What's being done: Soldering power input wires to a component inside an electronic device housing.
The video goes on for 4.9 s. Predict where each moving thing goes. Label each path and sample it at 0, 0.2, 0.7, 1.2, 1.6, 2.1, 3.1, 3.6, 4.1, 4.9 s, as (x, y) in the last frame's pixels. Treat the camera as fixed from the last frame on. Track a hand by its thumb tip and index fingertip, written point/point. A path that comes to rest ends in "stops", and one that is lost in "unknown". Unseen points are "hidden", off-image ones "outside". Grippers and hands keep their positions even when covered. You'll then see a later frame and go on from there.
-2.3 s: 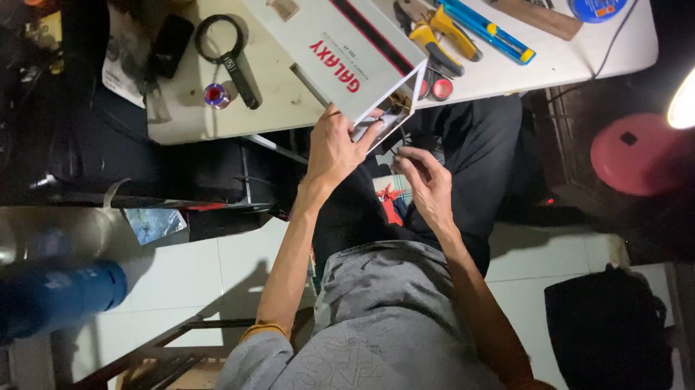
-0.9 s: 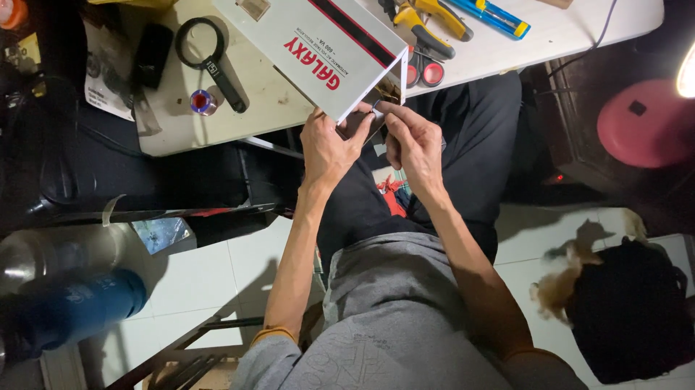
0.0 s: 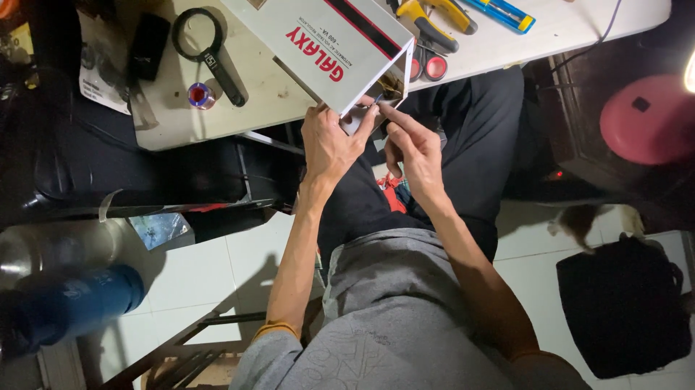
left hand: (377, 106)/(369, 98) (372, 105)/(362, 100) (370, 107)/(370, 101) (367, 105)/(364, 101) (365, 102)/(368, 98) (373, 110)/(364, 102) (378, 104)/(363, 91) (372, 113)/(369, 103) (371, 113)/(365, 103) (373, 113)/(361, 114)
right hand: (391, 127)/(381, 105) (392, 130)/(382, 107) (388, 132)/(379, 104) (397, 124)/(381, 98) (389, 135)/(381, 105) (401, 143)/(388, 134) (376, 124)/(370, 140) (384, 131)/(380, 138) (384, 121)/(378, 114) (382, 106)/(381, 100)

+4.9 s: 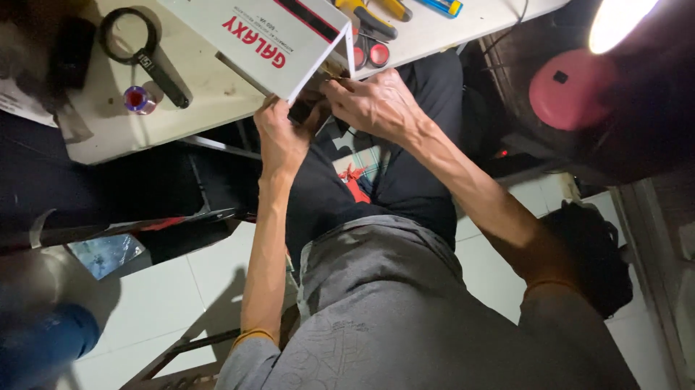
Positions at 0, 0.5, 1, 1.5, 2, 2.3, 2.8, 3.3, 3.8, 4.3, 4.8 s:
small purple and red solder spool: (138, 100) (138, 100) (138, 100) (138, 100) (138, 100) (138, 100) (138, 100) (138, 100) (138, 100) (142, 102) (112, 123)
left hand: (325, 99)/(313, 101) (329, 100)/(318, 92) (329, 105)/(322, 102) (331, 101)/(318, 92) (318, 93)/(309, 96) (332, 110)/(316, 105) (323, 102)/(316, 95) (324, 102)/(318, 96) (289, 104)/(282, 105) (150, 109)/(104, 94) (109, 120)/(96, 104)
right hand: (332, 92)/(331, 86) (330, 94)/(336, 89) (329, 85)/(333, 91) (350, 115)/(339, 96) (380, 103)/(375, 96) (374, 118)/(367, 111) (365, 137)/(360, 130) (354, 140)/(350, 135) (427, 39)/(418, 49) (398, 108)/(393, 117) outside

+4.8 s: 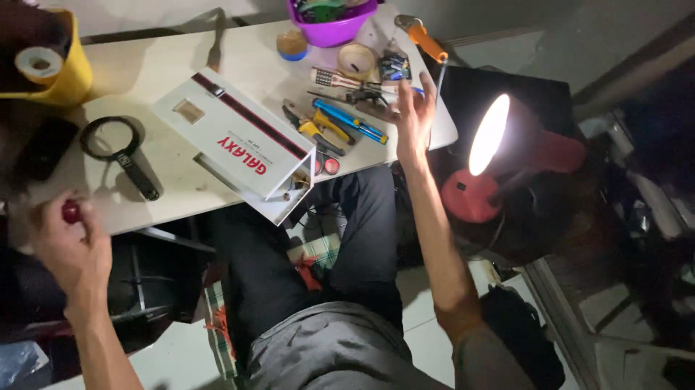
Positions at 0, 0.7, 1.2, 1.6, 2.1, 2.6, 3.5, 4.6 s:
small purple and red solder spool: (72, 211) (215, 211) (250, 200) stops
orange-handled soldering iron: (426, 42) (433, 94) (376, 224) (354, 222) (349, 222) stops
left hand: (82, 208)/(74, 193) (231, 199)/(235, 205) (268, 193)/(260, 202) (267, 196)/(259, 206) (266, 196)/(258, 203) (265, 194)/(259, 200) (269, 195)/(262, 201) (272, 193)/(267, 199)
right hand: (405, 84)/(423, 72) (419, 86)/(429, 84) (381, 228)/(378, 217) (353, 220)/(352, 210) (344, 221)/(346, 211) stops

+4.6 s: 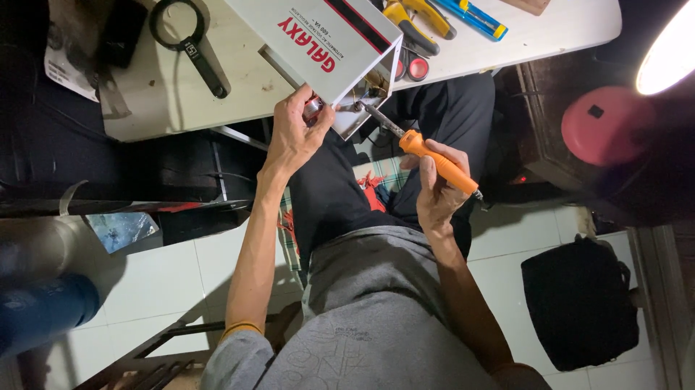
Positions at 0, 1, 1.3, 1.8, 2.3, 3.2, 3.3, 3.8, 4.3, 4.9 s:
left hand: (337, 105)/(331, 113) (328, 108)/(325, 114) (330, 107)/(329, 112) (336, 104)/(315, 118) (335, 103)/(325, 114) stops

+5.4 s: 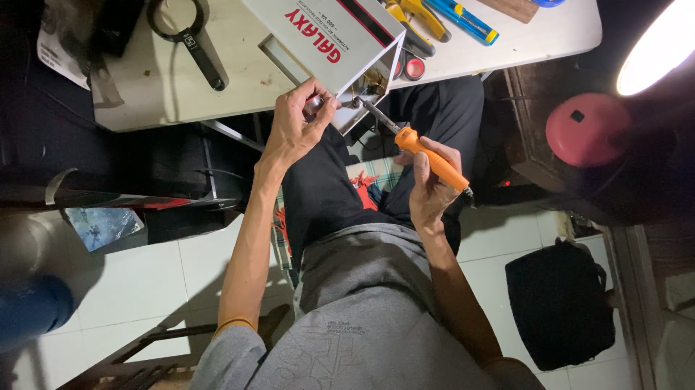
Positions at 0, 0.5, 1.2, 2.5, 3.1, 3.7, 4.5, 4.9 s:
small purple and red solder spool: (313, 105) (313, 104) (313, 105) (312, 104) (314, 87) (298, 86) (299, 99) (299, 101)
orange-handled soldering iron: (418, 147) (419, 146) (418, 147) (418, 147) (435, 159) (436, 159) (434, 153) (433, 153)
left hand: (336, 102)/(329, 112) (336, 102)/(328, 111) (340, 100)/(331, 110) (334, 100)/(328, 112) (334, 97)/(326, 114) (321, 80)/(318, 100) (332, 89)/(328, 105) (332, 92)/(327, 108)
right hand: (418, 150)/(420, 137) (418, 147)/(421, 134) (417, 148)/(420, 133) (418, 150)/(420, 135) (433, 158)/(434, 144) stops

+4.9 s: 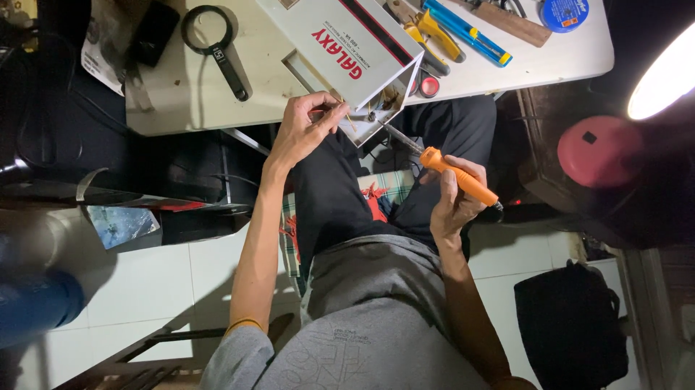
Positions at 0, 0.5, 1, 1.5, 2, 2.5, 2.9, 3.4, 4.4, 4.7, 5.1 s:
small purple and red solder spool: (318, 114) (319, 116) (307, 113) (293, 122) (326, 111) (327, 108) (326, 109) (285, 97) (255, 90) stops
left hand: (350, 106)/(345, 121) (352, 107)/(350, 122) (341, 98)/(337, 118) (299, 99)/(311, 114) (351, 108)/(344, 122) (347, 107)/(341, 117) (346, 111)/(339, 120) (282, 94)/(299, 90) (305, 97)/(304, 88) (352, 108)/(347, 121) (366, 108)/(363, 119)

